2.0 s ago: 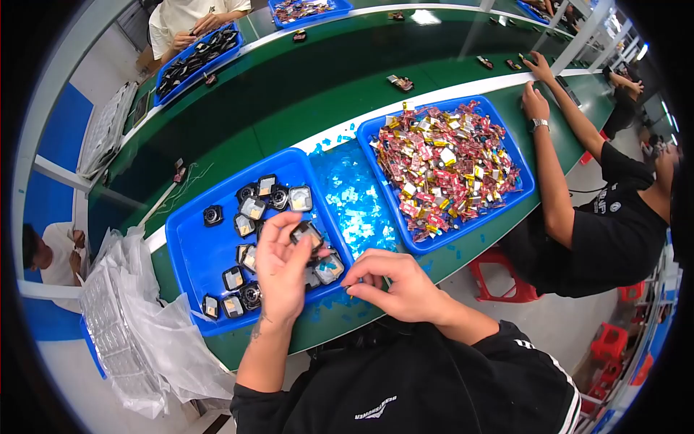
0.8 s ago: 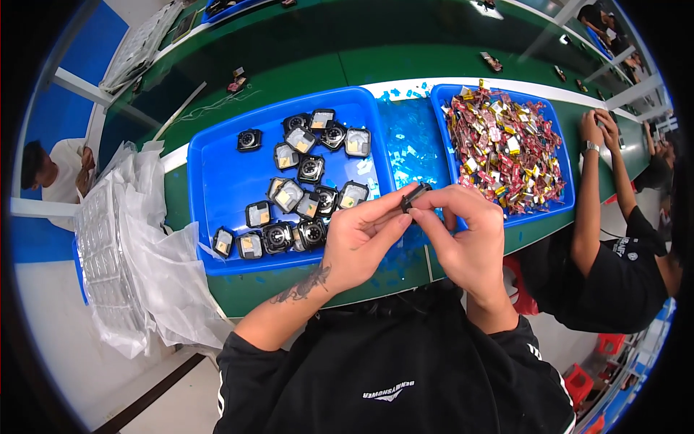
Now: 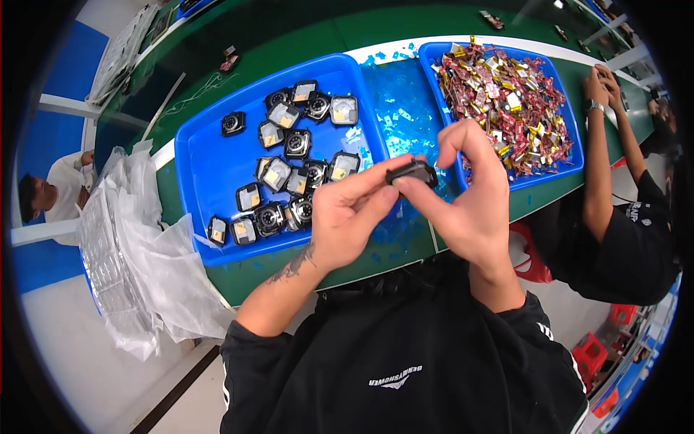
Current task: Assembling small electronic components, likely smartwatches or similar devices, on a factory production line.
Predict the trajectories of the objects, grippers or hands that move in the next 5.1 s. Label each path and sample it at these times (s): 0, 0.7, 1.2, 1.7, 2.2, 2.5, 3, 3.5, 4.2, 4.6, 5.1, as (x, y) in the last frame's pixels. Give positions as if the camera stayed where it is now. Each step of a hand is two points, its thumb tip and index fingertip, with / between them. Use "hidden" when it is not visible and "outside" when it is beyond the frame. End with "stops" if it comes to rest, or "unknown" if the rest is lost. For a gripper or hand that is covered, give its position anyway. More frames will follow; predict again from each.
black smartwatch case: (412, 174) (395, 155) (395, 178) (411, 197) (409, 184) (403, 175) (381, 168) (367, 20) (433, 1) stops
red circuit board with battery: hidden (411, 181) (411, 200) (425, 215) (420, 200) (405, 192) (379, 188) (362, 26) (425, 2) stops
black smartwatch case: (344, 110) (344, 110) (344, 110) (344, 110) (344, 110) (344, 110) (344, 110) (344, 110) (351, 138) (355, 156) (374, 162)
left hand: (392, 193)/(402, 158) (392, 188)/(406, 160) (401, 202)/(414, 180) (412, 221)/(417, 207) (411, 211)/(421, 190) (410, 206)/(415, 162) (402, 197)/(389, 138) unknown
right hand: (412, 184)/(441, 160) (431, 191)/(433, 172) (432, 194)/(434, 187) (442, 206)/(446, 210) (429, 201)/(438, 179) (420, 192)/(439, 176) (413, 181)/(419, 145) (375, 29)/(383, 2) (338, 119)/(343, 97) (431, 170)/(437, 155) (520, 163)/(521, 154)

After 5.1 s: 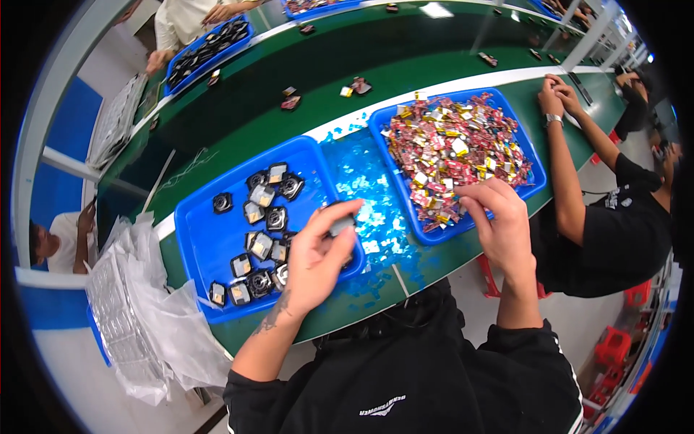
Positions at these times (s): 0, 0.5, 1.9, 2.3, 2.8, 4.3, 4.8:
black smartwatch case: (340, 225) (371, 230) (336, 209) (331, 206) (355, 213) (348, 206) (356, 223)
red circuit board with battery: (455, 195) (387, 243) (402, 202) (365, 235) hidden (361, 233) (370, 236)
left hand: (356, 233)/(357, 201) (391, 258)/(388, 247) (333, 219)/(323, 184) (325, 222)/(318, 186) (353, 237)/(349, 197) (346, 236)/(354, 209) (355, 245)/(360, 224)
right hand: (467, 201)/(467, 193) (394, 238)/(402, 228) (416, 200)/(415, 190) (383, 224)/(380, 215) (364, 226)/(358, 215) (381, 235)/(379, 221) (381, 228)/(380, 225)

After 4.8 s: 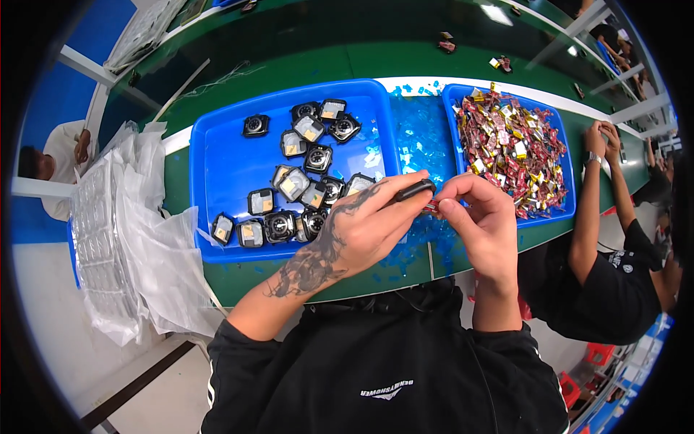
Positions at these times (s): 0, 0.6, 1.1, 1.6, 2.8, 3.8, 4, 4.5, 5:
black smartwatch case: (414, 190) (407, 197) (417, 187) (411, 187) (462, 61) stops
red circuit board with battery: (430, 208) (418, 210) (417, 201) (410, 197) (457, 57) stops
black smartwatch case: (294, 184) (294, 184) (294, 184) (294, 184) (381, 181) (395, 179) (418, 186) (395, 175) (392, 176)
red circuit board with battery: hidden hidden hidden hidden hidden (496, 207) (445, 217) (423, 210) (421, 214)
left hand: (406, 213)/(422, 193) (420, 221)/(418, 212) (415, 214)/(427, 181) (408, 205)/(413, 159) (395, 194)/(386, 157) (422, 228)/(433, 198) (445, 233)/(448, 209) (423, 207)/(423, 200) (421, 205)/(419, 200)
right hand: (441, 203)/(440, 199) (441, 207)/(441, 198) (426, 204)/(443, 187) (421, 203)/(431, 168) (403, 195)/(404, 180) (500, 207)/(511, 199) (460, 209)/(466, 202) (432, 184)/(440, 181) (434, 184)/(442, 175)

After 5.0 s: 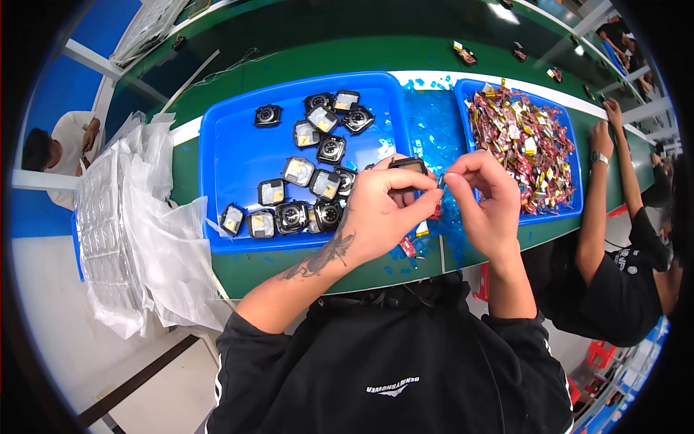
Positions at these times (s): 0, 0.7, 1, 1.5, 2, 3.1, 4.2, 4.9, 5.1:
black smartwatch case: (408, 167) (374, 143) (375, 143) (413, 174) (423, 164) (440, 172) (438, 193) (442, 176) (445, 189)
red circuit board with battery: (436, 206) (413, 174) (422, 171) (447, 208) (473, 198) (454, 216) (468, 209) (460, 203) (455, 202)
red circuit board with battery: (409, 245) (409, 245) (423, 230) (488, 182) hidden hidden hidden hidden hidden
left hand: (436, 197)/(434, 192) (412, 157)/(412, 154) (410, 158)/(411, 155) (432, 199)/(435, 197) (420, 183)/(418, 136) (426, 203)/(439, 162) (419, 206)/(429, 197) (432, 214)/(442, 191) (430, 212)/(446, 177)
right hand: (450, 177)/(458, 168) (430, 237)/(445, 227) (423, 246)/(430, 240) (495, 194)/(493, 177) (471, 199)/(481, 185) (434, 187)/(446, 185) (453, 217)/(452, 204) (447, 208)/(461, 191) (445, 203)/(463, 191)

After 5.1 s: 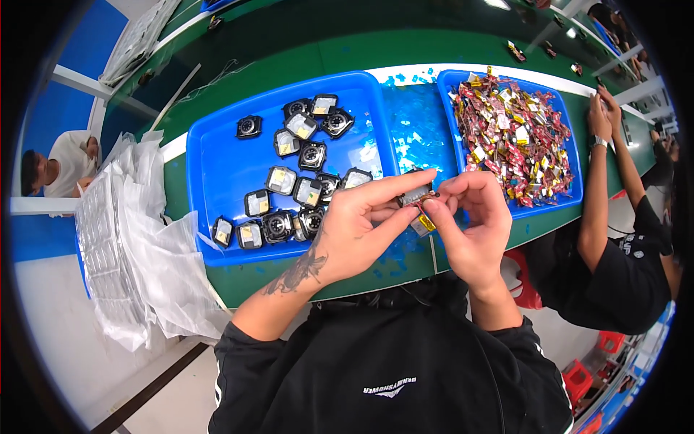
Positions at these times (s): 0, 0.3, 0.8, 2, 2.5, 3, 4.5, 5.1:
black smartwatch case: (415, 194) (411, 188) (383, 98) (424, 38) stops
red circuit board with battery: (424, 209) (420, 209) (392, 116) (419, 36) stops
black smartwatch case: (312, 155) (312, 155) hidden (371, 167) (380, 164) (415, 174) (394, 180) (395, 164)
red circuit board with battery: hidden hidden hidden (511, 183) (512, 173) (447, 234) (415, 199) (395, 198)
left hand: (412, 215)/(427, 177) (414, 209)/(424, 158) (352, 151)/(343, 132) (365, 166)/(368, 153) (385, 179)/(397, 162) (434, 225)/(443, 196) (392, 183)/(397, 154) (379, 182)/(388, 158)
right hand: (428, 204)/(446, 190) (428, 203)/(447, 185) (402, 112)/(401, 72) (515, 188)/(517, 178) (522, 187)/(518, 176) (466, 210)/(472, 202) (432, 205)/(429, 199) (414, 197)/(405, 187)

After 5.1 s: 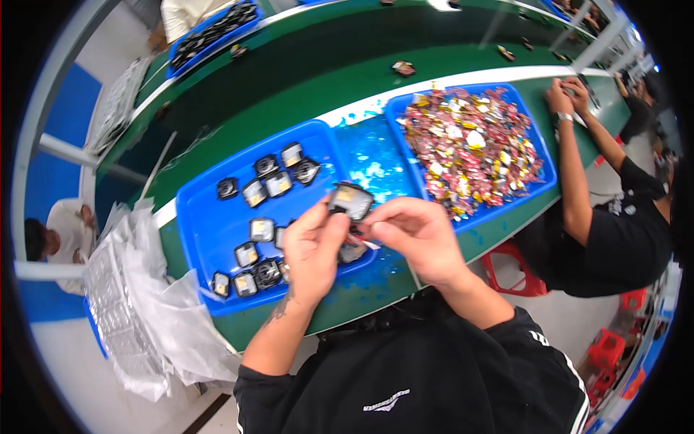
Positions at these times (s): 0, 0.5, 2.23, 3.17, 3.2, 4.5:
black smartwatch case: (350, 202) (363, 203) (375, 206) (379, 232) (377, 231) (382, 206)
red circuit board with battery: (359, 231) hidden (372, 238) (392, 243) (391, 242) (396, 224)
left hand: (342, 220)/(349, 196) (360, 222)/(356, 186) (355, 221)/(361, 190) (375, 245)/(376, 233) (376, 244)/(376, 233) (384, 234)/(387, 202)
right hand: (375, 227)/(366, 219) (382, 217)/(378, 205) (398, 216)/(387, 197) (402, 237)/(405, 232) (404, 232)/(406, 228) (401, 223)/(413, 208)

